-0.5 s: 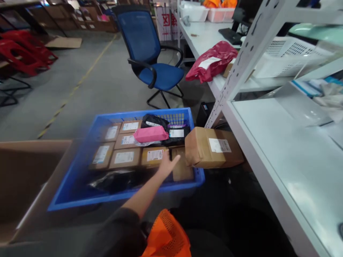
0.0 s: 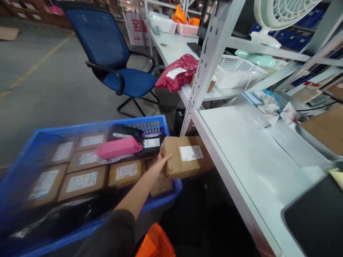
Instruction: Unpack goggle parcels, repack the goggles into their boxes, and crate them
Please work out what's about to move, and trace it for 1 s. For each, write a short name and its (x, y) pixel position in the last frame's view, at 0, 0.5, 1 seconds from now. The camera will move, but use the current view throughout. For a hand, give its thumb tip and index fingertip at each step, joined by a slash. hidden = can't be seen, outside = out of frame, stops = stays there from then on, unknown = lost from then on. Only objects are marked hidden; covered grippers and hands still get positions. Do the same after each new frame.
left hand: (169, 153)/(166, 151) (165, 159)/(164, 155) (164, 165)/(164, 161)

